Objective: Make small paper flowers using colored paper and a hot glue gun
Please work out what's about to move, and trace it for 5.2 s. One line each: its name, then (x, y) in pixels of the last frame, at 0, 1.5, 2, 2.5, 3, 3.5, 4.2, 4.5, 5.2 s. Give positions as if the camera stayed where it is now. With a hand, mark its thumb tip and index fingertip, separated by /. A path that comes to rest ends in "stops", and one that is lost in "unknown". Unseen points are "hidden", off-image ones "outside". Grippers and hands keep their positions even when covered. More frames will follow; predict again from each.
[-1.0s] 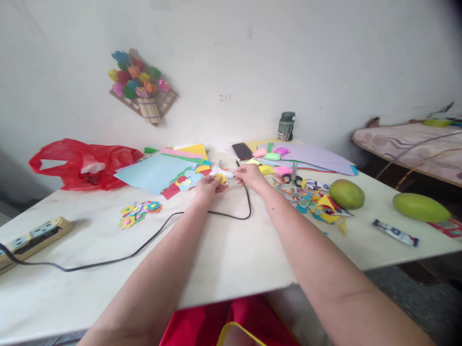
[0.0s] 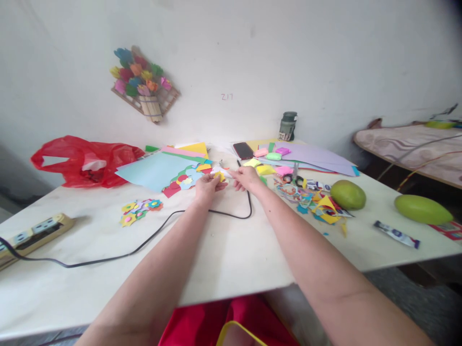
right hand: (227, 173)/(233, 178) (232, 169)/(235, 179) (234, 173)/(233, 178) (230, 172)/(233, 181) (233, 174)/(231, 180) (234, 175)/(232, 180) (232, 180)/(232, 178) (230, 173)/(234, 178) (229, 174)/(231, 179)

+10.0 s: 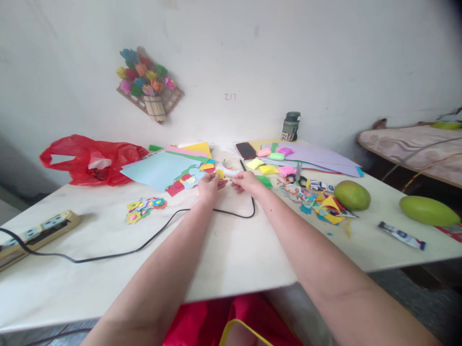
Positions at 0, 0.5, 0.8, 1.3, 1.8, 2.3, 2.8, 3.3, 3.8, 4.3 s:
yellow paper flower: (220, 175) (216, 173) (213, 172) (207, 170) (194, 170) (213, 173) (221, 177) stops
white hot glue gun: (229, 171) (229, 171) (229, 171) (225, 170) (226, 164) (238, 161) (244, 164) stops
left hand: (221, 173)/(219, 175) (214, 172)/(213, 172) (211, 172)/(209, 172) (207, 172)/(206, 172) (192, 171)/(191, 170) (214, 174)/(209, 174) (221, 180)/(219, 177) stops
right hand: (231, 180)/(231, 181) (228, 185)/(233, 188) (233, 181)/(233, 184) (231, 175)/(229, 170) (234, 172)/(232, 162) (235, 171)/(238, 169) (243, 176)/(248, 178) (243, 179)/(247, 179) stops

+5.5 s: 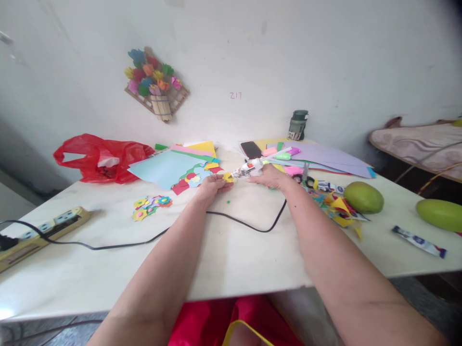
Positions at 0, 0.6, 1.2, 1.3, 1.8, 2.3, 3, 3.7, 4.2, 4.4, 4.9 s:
yellow paper flower: (228, 178) (228, 178) (228, 178) (228, 178) (227, 177) (224, 175) (213, 165) (218, 169) (219, 170) (223, 173) (231, 178)
white hot glue gun: (251, 166) (252, 167) (251, 167) (251, 167) (251, 167) (260, 157) (237, 167) (234, 170) stops
left hand: (227, 182)/(226, 177) (228, 182)/(226, 177) (228, 181)/(226, 177) (228, 181)/(226, 177) (228, 182)/(227, 177) (224, 179)/(222, 175) (214, 169)/(211, 169) (217, 173)/(215, 172) (217, 174)/(215, 173) (222, 177)/(219, 176) (230, 182)/(228, 180)
right hand: (248, 181)/(251, 178) (247, 180)/(249, 177) (247, 180)/(250, 178) (248, 180)/(250, 177) (247, 180)/(250, 178) (253, 168)/(257, 167) (244, 173)/(245, 170) (228, 197)/(228, 199) (228, 198)/(227, 199) (231, 185)/(229, 182) (235, 179)/(234, 178)

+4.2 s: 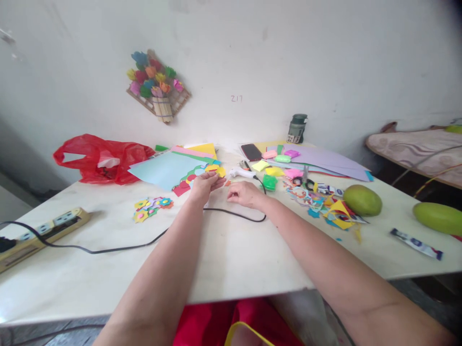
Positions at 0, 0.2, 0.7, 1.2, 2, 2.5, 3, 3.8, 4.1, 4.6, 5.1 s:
yellow paper flower: (220, 172) (224, 175) (233, 180) stops
left hand: (219, 176)/(217, 175) (223, 178)/(221, 178) (232, 184)/(230, 182) stops
right hand: (229, 200)/(228, 200) (232, 187)/(231, 184) (237, 181)/(236, 179) (236, 181)/(238, 180) (239, 173)/(238, 174) (238, 174)/(238, 173) (235, 177)/(235, 177) (235, 180)/(233, 179) (234, 181)/(232, 179) (235, 181)/(235, 180) (237, 174)/(237, 174)

